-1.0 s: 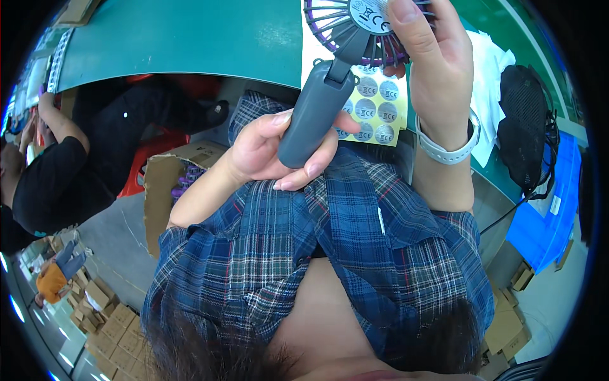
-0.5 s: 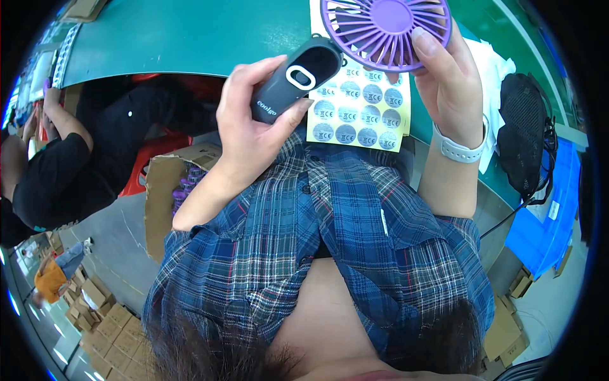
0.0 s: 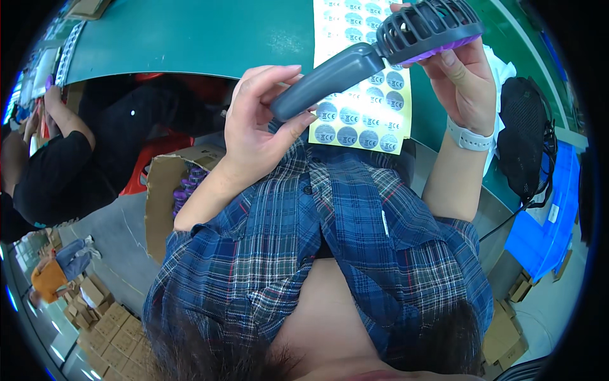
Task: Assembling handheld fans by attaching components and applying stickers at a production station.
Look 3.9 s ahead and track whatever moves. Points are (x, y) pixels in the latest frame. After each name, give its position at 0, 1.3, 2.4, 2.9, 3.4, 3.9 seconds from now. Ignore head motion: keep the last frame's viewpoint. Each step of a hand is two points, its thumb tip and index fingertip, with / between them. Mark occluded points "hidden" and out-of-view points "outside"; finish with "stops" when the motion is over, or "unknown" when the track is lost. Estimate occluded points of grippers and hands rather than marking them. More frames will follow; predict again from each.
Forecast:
purple and grey handheld fan: (379, 53) (347, 69) (352, 77) (328, 43) (321, 46) (308, 52)
left hand: (313, 118)/(295, 69) (336, 128)/(342, 105) (337, 120)/(340, 112) (326, 86)/(333, 82) (324, 86)/(328, 85) (312, 97)/(316, 85)
right hand: (453, 44)/(437, 6) (393, 38)/(376, 23) (388, 44)/(392, 9) (501, 78)/(507, 51) (540, 130)/(545, 124) (523, 99)/(528, 97)

